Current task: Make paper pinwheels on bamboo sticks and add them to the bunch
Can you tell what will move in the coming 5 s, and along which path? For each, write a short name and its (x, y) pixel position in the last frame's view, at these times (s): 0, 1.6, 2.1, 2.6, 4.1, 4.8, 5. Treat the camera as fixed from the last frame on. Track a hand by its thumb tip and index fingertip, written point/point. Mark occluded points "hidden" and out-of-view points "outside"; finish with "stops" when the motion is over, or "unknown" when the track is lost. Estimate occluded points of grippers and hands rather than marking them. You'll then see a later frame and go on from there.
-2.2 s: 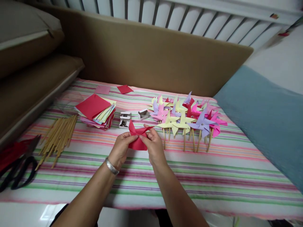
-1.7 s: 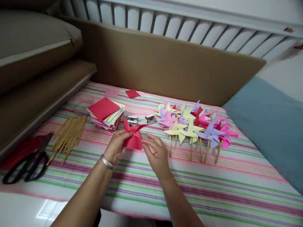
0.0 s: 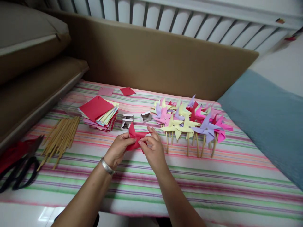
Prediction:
red paper pinwheel: (136, 138) (101, 126) (107, 126) (105, 125) (108, 128) stops
left hand: (140, 139)/(139, 137) (100, 125)/(101, 121) (107, 126)/(110, 123) (104, 124)/(105, 120) (107, 129)/(108, 124) (105, 127)/(103, 124) (106, 128)/(105, 126)
right hand: (140, 141)/(140, 143) (121, 114)/(123, 117) unknown

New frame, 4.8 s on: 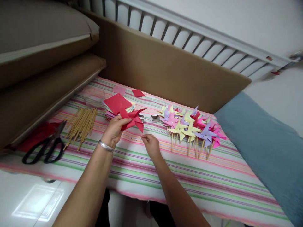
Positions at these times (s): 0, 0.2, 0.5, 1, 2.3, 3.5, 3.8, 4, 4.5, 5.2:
red paper pinwheel: (133, 119) (134, 121) (135, 121) (149, 129) (154, 132) (155, 134) (154, 134) (155, 134) (155, 134) (156, 130)
left hand: (134, 119)/(132, 117) (134, 120)/(133, 119) (136, 121)/(135, 118) (150, 129)/(149, 127) (157, 133)/(156, 131) (158, 135)/(157, 133) (157, 135)/(157, 133) (157, 135)/(156, 133) (158, 135)/(157, 133) (157, 130)/(156, 127)
right hand: (143, 137)/(140, 137) (137, 142)/(134, 140) (136, 138)/(133, 139) (158, 136)/(156, 136) stops

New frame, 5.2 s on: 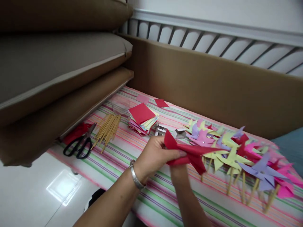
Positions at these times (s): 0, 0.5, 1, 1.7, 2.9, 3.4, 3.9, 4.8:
red paper pinwheel: (187, 153) (187, 159) (165, 136) (176, 143) (195, 163) (195, 163) (194, 163) (193, 160)
bamboo stick: hidden hidden (147, 167) hidden (196, 158) (197, 159) (193, 155) hidden
left hand: (190, 153)/(187, 149) (185, 158)/(185, 149) (165, 135)/(164, 128) (174, 142)/(172, 141) (191, 156)/(193, 155) (191, 156)/(191, 155) (189, 155)/(191, 155) (187, 154)/(189, 154)

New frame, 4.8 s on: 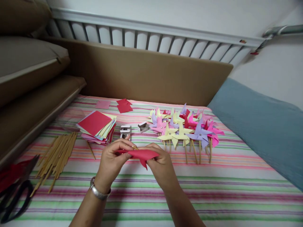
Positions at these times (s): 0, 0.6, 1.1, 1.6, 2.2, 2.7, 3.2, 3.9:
red paper pinwheel: (141, 155) (156, 153) (162, 154) (148, 184) hidden hidden hidden hidden
bamboo stick: hidden hidden hidden (143, 169) (153, 196) outside hidden hidden
left hand: (135, 152)/(134, 152) (131, 150)/(130, 151) (131, 149)/(129, 148) (130, 159)/(123, 150) outside/(147, 208) unknown
right hand: (145, 155)/(136, 149) (143, 153)/(136, 151) (142, 152)/(135, 150) (155, 186)/(152, 183) outside unknown

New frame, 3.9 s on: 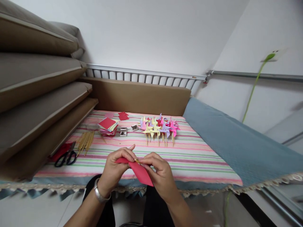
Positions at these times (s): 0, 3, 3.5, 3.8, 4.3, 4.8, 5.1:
red paper pinwheel: (138, 170) (173, 131) stops
bamboo stick: (139, 162) (171, 141) stops
red paper square: (124, 118) (124, 118) (121, 115) (119, 113) (114, 108) (113, 128) (113, 128)
red paper square: (123, 114) (123, 114) (123, 114) (120, 111) (112, 102) (108, 123) (107, 123)
left hand: (136, 162)/(133, 163) (108, 125)/(107, 121) unknown
right hand: (142, 163)/(138, 163) (127, 115)/(129, 115) unknown

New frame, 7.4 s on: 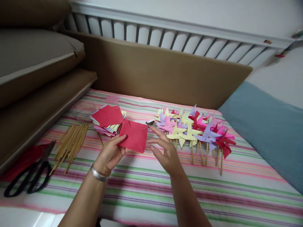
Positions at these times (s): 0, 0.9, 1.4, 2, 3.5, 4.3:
red paper square: (133, 136) (133, 135) (128, 133) (135, 135) (146, 145) (129, 138)
left hand: (128, 136)/(131, 131) (132, 134)/(131, 131) (128, 134)/(127, 131) (136, 137)/(137, 135) (147, 146)/(147, 142) (130, 138)/(128, 137)
right hand: (152, 145)/(147, 142) (146, 142)/(154, 127) (139, 148)/(132, 145) (141, 145)/(139, 145) (147, 144)/(148, 131) (141, 153)/(138, 152)

